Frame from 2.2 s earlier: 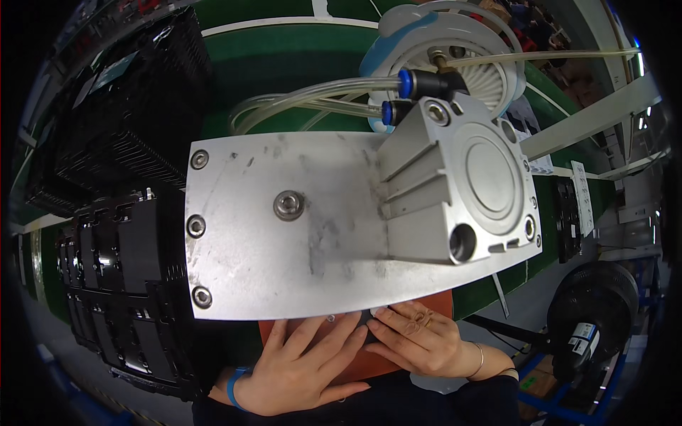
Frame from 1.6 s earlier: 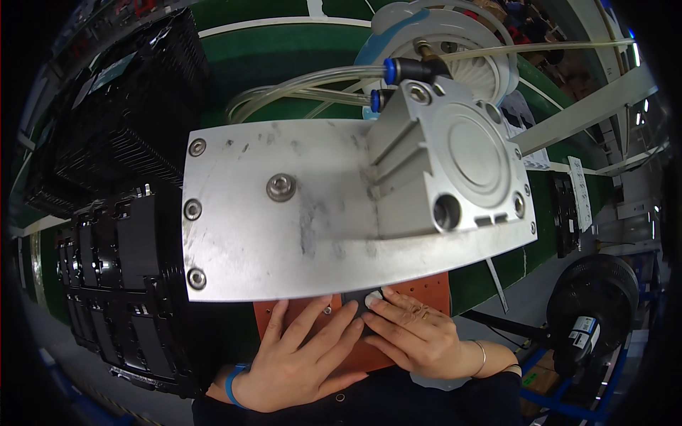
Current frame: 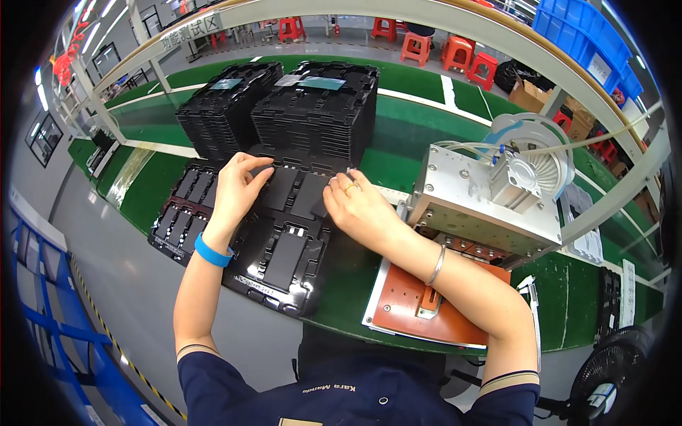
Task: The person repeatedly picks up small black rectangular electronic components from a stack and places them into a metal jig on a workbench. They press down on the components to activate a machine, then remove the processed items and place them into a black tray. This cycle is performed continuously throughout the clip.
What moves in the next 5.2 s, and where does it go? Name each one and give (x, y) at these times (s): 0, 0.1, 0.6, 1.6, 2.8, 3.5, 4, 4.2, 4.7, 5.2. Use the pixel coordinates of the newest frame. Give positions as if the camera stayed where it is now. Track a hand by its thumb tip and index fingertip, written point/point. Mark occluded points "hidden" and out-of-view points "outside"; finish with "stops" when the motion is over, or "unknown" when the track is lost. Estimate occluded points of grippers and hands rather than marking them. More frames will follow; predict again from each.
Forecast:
black rectangular battery cell: (330, 199) (332, 238) (448, 303) (449, 300) (452, 286) (430, 299) (250, 250) (250, 239) stops
black rectangular battery cell: (285, 259) (285, 259) (285, 259) (285, 259) (285, 259) (285, 259) (285, 259) (280, 269) (314, 234) (456, 301)
black rectangular battery cell: (223, 236) (223, 236) (223, 236) (223, 236) (223, 236) (223, 236) (223, 236) (224, 237) (226, 234) (312, 209)
left hand: (267, 172)/(267, 159) (255, 173)/(255, 159) (413, 364)/(426, 329) (416, 371)/(435, 320) (430, 353)/(433, 312) (418, 320)/(416, 268) (240, 245)/(234, 231) (228, 241)/(211, 236) (226, 239)/(210, 243) (310, 208)/(287, 220)
right hand: (338, 211)/(329, 188) (354, 249)/(341, 224) (464, 313)/(458, 298) (448, 328)/(456, 304) (445, 333)/(450, 304) (440, 322)/(455, 303) (316, 255)/(306, 244) (298, 256)/(296, 248) (322, 266)/(309, 253) (469, 308)/(465, 291)

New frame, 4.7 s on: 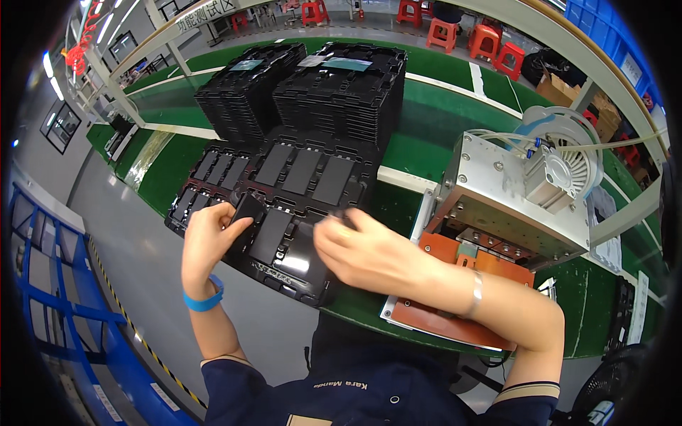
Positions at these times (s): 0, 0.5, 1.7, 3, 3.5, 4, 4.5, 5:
black rectangular battery cell: (339, 222) (480, 302) (471, 303) (462, 302) (477, 283) (463, 308) (246, 221) (244, 220)
black rectangular battery cell: (246, 216) (338, 194) (346, 190) (346, 190) (346, 190) (346, 190) (341, 198) (432, 283)
left hand: (246, 221)/(229, 225) (336, 193)/(311, 204) (436, 370)/(461, 325) (444, 362)/(451, 321) (441, 359)/(461, 317) (444, 320)/(446, 278) (236, 217)/(231, 201) (234, 232)/(230, 213)
right hand: (345, 255)/(332, 241) (491, 310)/(490, 292) (476, 297)/(486, 271) (464, 320)/(472, 305) (495, 316)/(506, 284) (473, 325)/(493, 309) (361, 203)/(342, 181) (447, 294)/(435, 264)

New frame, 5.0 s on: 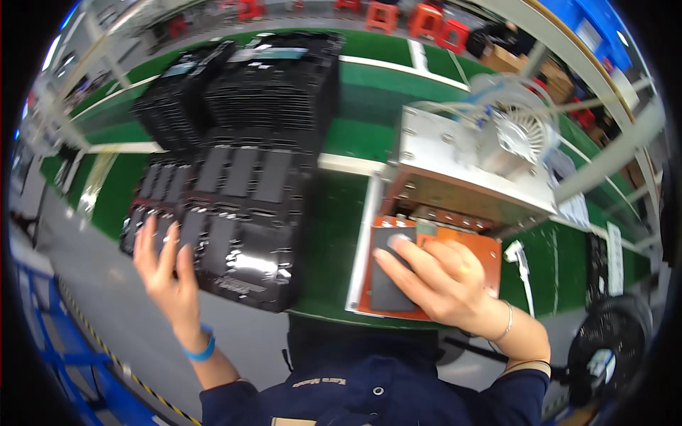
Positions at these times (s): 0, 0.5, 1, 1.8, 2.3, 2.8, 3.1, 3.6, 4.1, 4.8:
black rectangular battery cell: (393, 269) (439, 282) (437, 285) (435, 265) (437, 266) (436, 272) (443, 263) (388, 282) (158, 234) (158, 234)
left hand: (182, 248)/(175, 229) (416, 341)/(431, 304) (420, 342)/(432, 304) (416, 335)/(429, 285) (424, 330)/(426, 287) (423, 333)/(425, 291) (425, 330)/(433, 284) (370, 302)/(357, 261) (216, 237)/(202, 221) (152, 239)/(156, 230)
right hand: (412, 276)/(392, 249) (453, 273)/(449, 257) (449, 274)/(444, 252) (435, 304)/(444, 281) (437, 301)/(444, 280) (446, 315)/(445, 279) (457, 279)/(468, 253) (444, 312)/(468, 277) outside (488, 424)/(502, 408)

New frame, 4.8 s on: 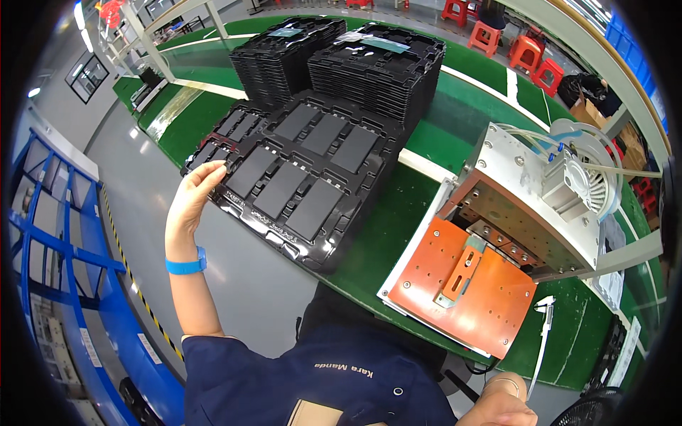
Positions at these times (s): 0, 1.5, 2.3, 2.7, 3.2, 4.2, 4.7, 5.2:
black rectangular battery cell: hidden (357, 153) (360, 155) (368, 144) (478, 305) (470, 304) (467, 303) (480, 276)
black rectangular battery cell: hidden (312, 129) (312, 128) (314, 115) (354, 175) (368, 173) stops
black plastic tray: (304, 162) (231, 139) stops
left hand: (221, 168)/(226, 163) (232, 188)/(215, 168) (316, 129)/(290, 125) (319, 113)/(300, 120) (354, 170)/(334, 160) (423, 356)/(453, 321) (424, 354)/(455, 306) (435, 348)/(461, 296)
right hand: outside (462, 314)/(447, 301) (366, 149)/(372, 145) (378, 153)/(380, 146) (486, 320)/(492, 296) (476, 301)/(477, 277) (443, 340)/(465, 314) (458, 316)/(478, 293)

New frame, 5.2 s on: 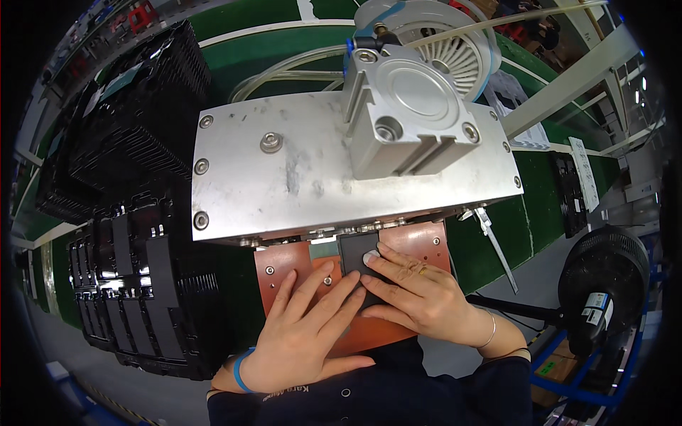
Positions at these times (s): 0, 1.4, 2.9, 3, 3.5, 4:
black rectangular battery cell: (360, 266) (357, 314) (103, 251) stops
black rectangular battery cell: (161, 271) (161, 271) (383, 295) (370, 298) stops
left hand: (370, 361)/(356, 296) (346, 342)/(320, 300) (221, 371)/(214, 362) (302, 371)/(303, 359) (366, 366)/(369, 324) (363, 366)/(366, 324)
right hand: (369, 313)/(372, 280) (383, 309)/(390, 266) (408, 297)/(390, 281) (399, 297)/(380, 283) (382, 275)/(366, 260) (383, 279)/(367, 259)

